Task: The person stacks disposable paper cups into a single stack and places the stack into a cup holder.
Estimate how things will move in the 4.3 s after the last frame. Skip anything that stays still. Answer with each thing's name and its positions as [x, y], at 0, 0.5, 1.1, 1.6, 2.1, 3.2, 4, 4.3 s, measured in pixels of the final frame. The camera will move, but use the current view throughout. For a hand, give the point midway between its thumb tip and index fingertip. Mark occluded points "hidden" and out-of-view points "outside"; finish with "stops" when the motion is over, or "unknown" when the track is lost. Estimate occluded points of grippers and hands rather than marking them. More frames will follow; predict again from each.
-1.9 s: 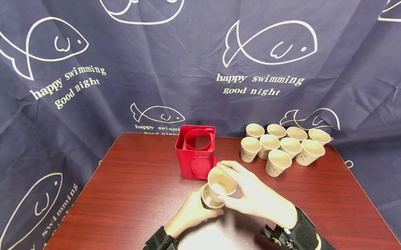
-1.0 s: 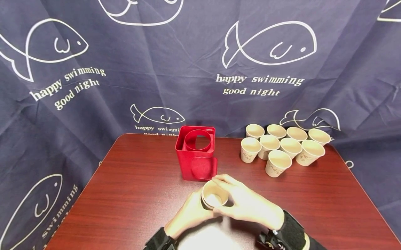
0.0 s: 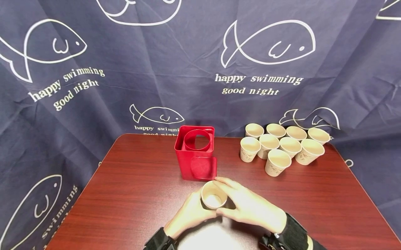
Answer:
paper cup: [278, 162] [278, 162] [278, 162] [278, 162] [278, 162] [276, 163] [267, 167] [259, 169]
right hand: [212, 199] [236, 197] [256, 183] [278, 170] [282, 165] [279, 161] [269, 168] [262, 168]

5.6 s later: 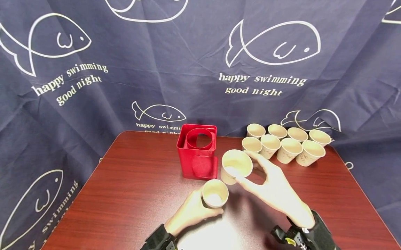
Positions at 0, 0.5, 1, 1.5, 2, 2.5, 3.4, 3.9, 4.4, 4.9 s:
paper cup: [236, 166] [225, 175] [220, 182] [217, 189] [215, 192] stops
right hand: [238, 168] [228, 176] [221, 184] [218, 190] [215, 195] [216, 195] [235, 196] [244, 183] [251, 169] [257, 159]

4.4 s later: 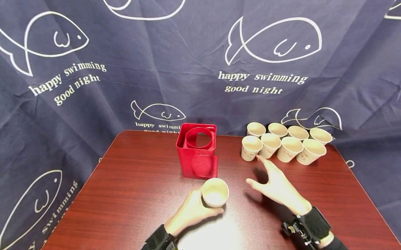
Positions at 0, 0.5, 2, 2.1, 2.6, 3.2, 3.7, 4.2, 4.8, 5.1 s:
paper cup: [251, 148] [251, 148] [247, 145] [247, 144] [243, 144] [239, 148] [239, 154] [241, 159] [244, 162] [245, 163]
right hand: [251, 169] [257, 159] [251, 144] [250, 143] [246, 141] [242, 146] [242, 154] [243, 158] [246, 161] [247, 162]

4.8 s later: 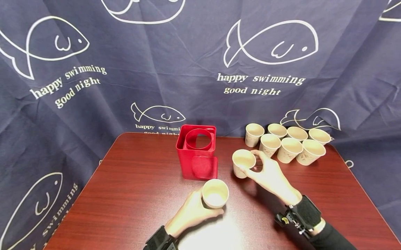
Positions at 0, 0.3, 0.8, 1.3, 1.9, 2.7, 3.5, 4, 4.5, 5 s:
paper cup: [243, 162] [244, 163] [245, 164] [244, 164] [240, 165] [232, 167] [222, 173] [219, 177] [216, 180] [215, 184]
right hand: [245, 162] [247, 163] [248, 163] [247, 164] [245, 165] [235, 167] [223, 174] [218, 179] [215, 182] [214, 187]

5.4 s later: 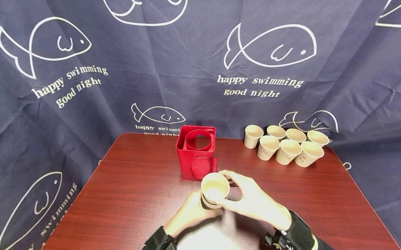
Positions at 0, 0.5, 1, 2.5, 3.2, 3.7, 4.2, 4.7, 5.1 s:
right hand: [214, 191] [215, 192] [215, 193] [215, 195] [239, 184] [261, 170] [289, 158] [310, 151] [327, 150]

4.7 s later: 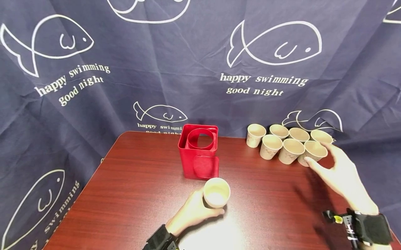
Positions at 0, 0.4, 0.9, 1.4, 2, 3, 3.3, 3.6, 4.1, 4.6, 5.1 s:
right hand: [314, 150] [331, 150] [339, 152] [341, 154] [335, 155] [322, 154] stops

